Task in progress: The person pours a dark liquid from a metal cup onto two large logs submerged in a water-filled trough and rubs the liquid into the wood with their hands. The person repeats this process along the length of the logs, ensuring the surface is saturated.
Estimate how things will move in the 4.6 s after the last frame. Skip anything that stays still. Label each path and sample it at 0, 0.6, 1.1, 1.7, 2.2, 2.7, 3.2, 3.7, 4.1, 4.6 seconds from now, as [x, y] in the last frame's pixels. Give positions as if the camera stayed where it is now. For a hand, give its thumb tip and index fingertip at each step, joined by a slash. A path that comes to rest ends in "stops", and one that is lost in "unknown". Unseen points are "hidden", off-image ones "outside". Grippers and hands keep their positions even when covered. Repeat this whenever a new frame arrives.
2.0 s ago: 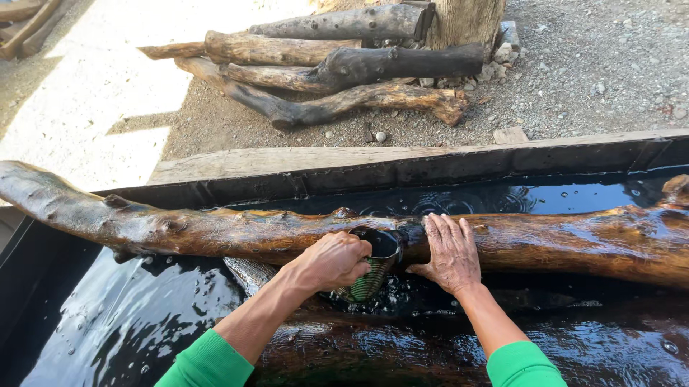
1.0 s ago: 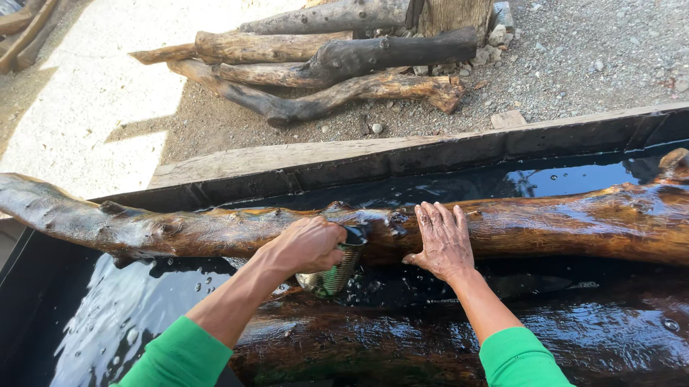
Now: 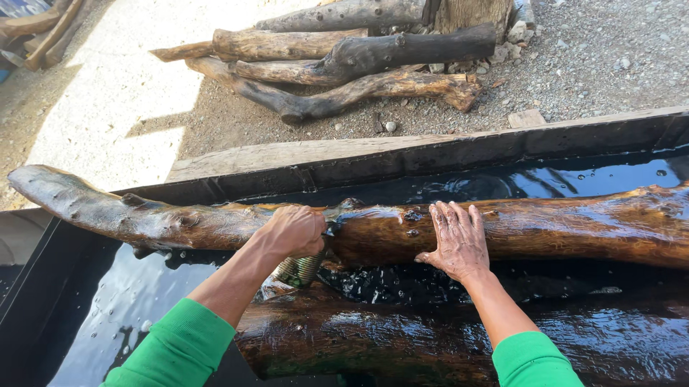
ribbed metal can cup with green label: [298, 264] [268, 248] [292, 241] [175, 318] [218, 342] [230, 332] [225, 337] [224, 351] stops
left hand: [314, 236]/[306, 237] [324, 241]/[310, 247] [345, 239]/[334, 246] [152, 346]/[158, 342] [201, 358]/[212, 352] [214, 344]/[223, 349] [211, 328]/[221, 339] [226, 365]/[227, 360] [231, 373]/[228, 375] [229, 373]/[229, 377]
right hand: [413, 260]/[432, 201] [414, 260]/[432, 201] [414, 259]/[430, 199] [413, 255]/[431, 198] [388, 267]/[411, 226] [355, 291]/[374, 287] [356, 295]/[374, 289] [305, 251]/[303, 234] [300, 242]/[299, 235] [300, 239]/[300, 235]

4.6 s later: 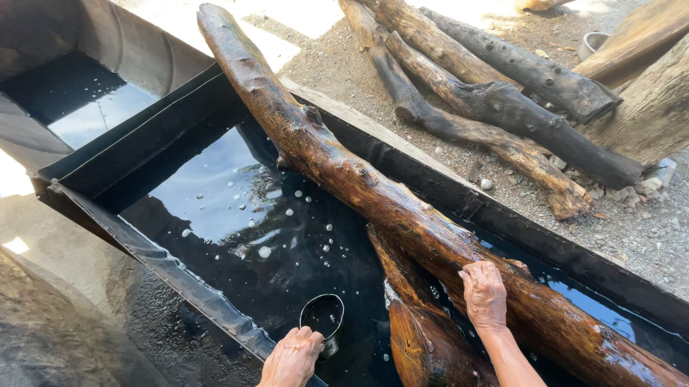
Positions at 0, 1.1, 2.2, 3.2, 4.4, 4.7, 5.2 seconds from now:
ribbed metal can cup with green label: [323, 324] [323, 324] [324, 325] [323, 324] [333, 324] [328, 307] [331, 284]
left hand: [322, 344]/[317, 346] [320, 345]/[315, 348] [321, 347]/[317, 347] [322, 346]/[318, 347] [328, 309]/[322, 315] [323, 297]/[322, 302] [324, 293]/[315, 292]
right hand: [461, 272]/[464, 268] [461, 271]/[464, 271] [461, 273]/[465, 271] [480, 272]/[485, 272] [467, 295]/[488, 258] [491, 295]/[500, 274] [476, 290]/[487, 267]

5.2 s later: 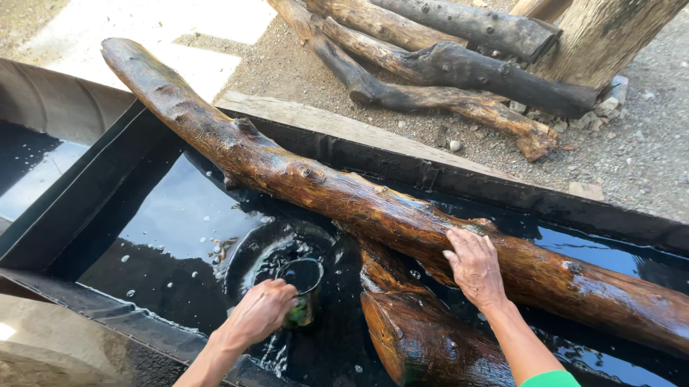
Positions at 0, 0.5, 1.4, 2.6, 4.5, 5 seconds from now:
ribbed metal can cup with green label: [300, 290] [361, 260] [414, 268] [370, 260] hidden [252, 289]
left hand: [295, 301]/[287, 303] [354, 269]/[343, 266] [428, 266]/[414, 260] [393, 245]/[377, 247] unknown
right hand: [446, 256]/[452, 231] [438, 265]/[458, 223] [444, 269]/[459, 226] [432, 272]/[456, 226] [436, 260]/[461, 224] [415, 308]/[434, 304]

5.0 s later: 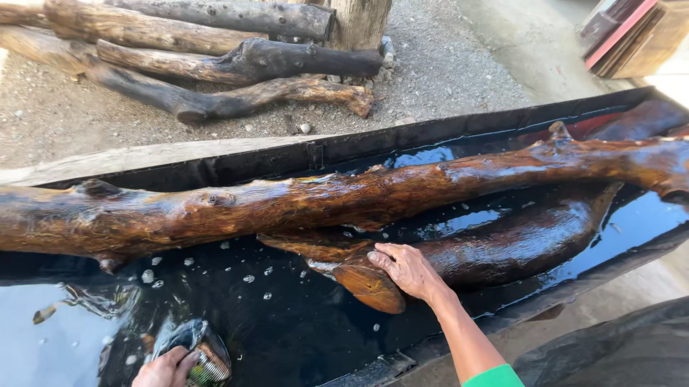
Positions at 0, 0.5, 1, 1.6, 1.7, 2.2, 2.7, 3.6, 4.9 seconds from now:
ribbed metal can cup with green label: [205, 357] [254, 339] [337, 307] [297, 313] [312, 308] [284, 348] [276, 351] [277, 357] [274, 362]
left hand: [208, 343]/[200, 345] [257, 347]/[236, 352] [354, 308]/[331, 301] [311, 318]/[288, 312] [317, 318]/[298, 313] [288, 356]/[271, 364] [276, 365]/[264, 373] [280, 371]/[264, 379] [274, 376]/[260, 386]
right hand: [373, 254]/[379, 245] [383, 257]/[374, 253] [385, 258]/[372, 251] [390, 261]/[379, 252] [393, 274]/[388, 258] [392, 289]/[393, 279] [391, 290]/[393, 282] [391, 288]/[393, 280] [395, 285]/[395, 279]

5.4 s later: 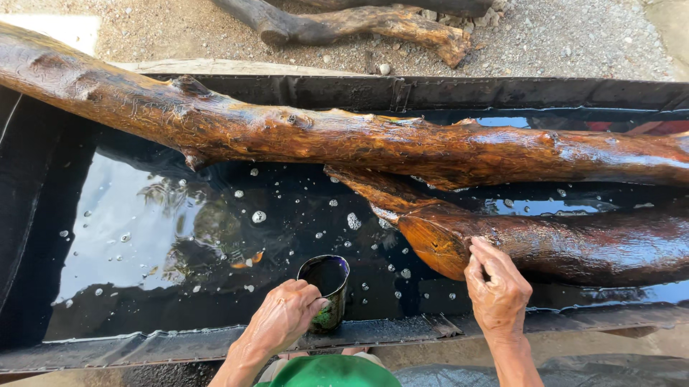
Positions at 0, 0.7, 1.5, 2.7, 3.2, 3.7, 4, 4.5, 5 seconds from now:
ribbed metal can cup with green label: [325, 290] [419, 261] [429, 268] [399, 262] [414, 253] [406, 249] [421, 257] [464, 275] [502, 278]
left hand: [323, 303]/[312, 307] [414, 292]/[397, 275] [443, 277]/[422, 261] [434, 267]/[410, 248] [449, 249]/[436, 234] [434, 240]/[421, 232] [458, 249]/[446, 239] [510, 271]/[489, 252] [551, 273]/[527, 256]
right hand: [475, 255]/[474, 245] [469, 255]/[469, 245] [458, 255]/[460, 245] [443, 241]/[445, 215] [446, 243]/[446, 215] [462, 228]/[448, 216] [484, 223]/[474, 210] [522, 266]/[506, 257] [554, 269]/[526, 241]

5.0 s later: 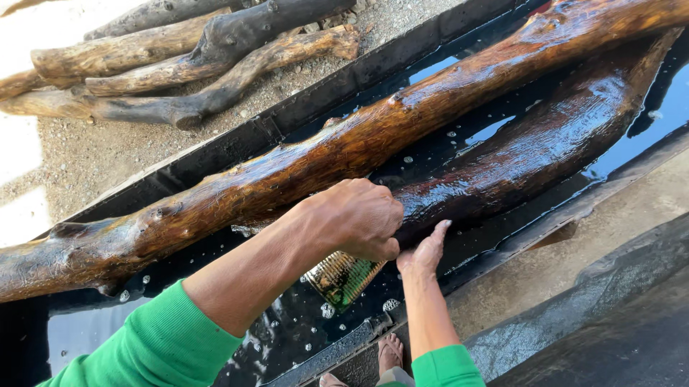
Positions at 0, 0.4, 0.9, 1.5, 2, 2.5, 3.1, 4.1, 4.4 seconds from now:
ribbed metal can cup with green label: [347, 269] [288, 279] [234, 344] [232, 337] [226, 336] [123, 286] [191, 230] [45, 284] outside
left hand: [382, 243]/[367, 235] [280, 285]/[254, 283] [240, 346]/[233, 344] [269, 325]/[267, 327] [226, 342]/[219, 345] [132, 294]/[120, 294] [196, 225]/[184, 228] [61, 257]/[46, 259] [20, 271]/outside
right hand: [453, 214]/[427, 199] [457, 230]/[436, 217] [479, 226]/[448, 209] [451, 222]/[428, 214] [371, 197]/[377, 181] [263, 216]/[245, 159] [244, 219]/[234, 161] stops

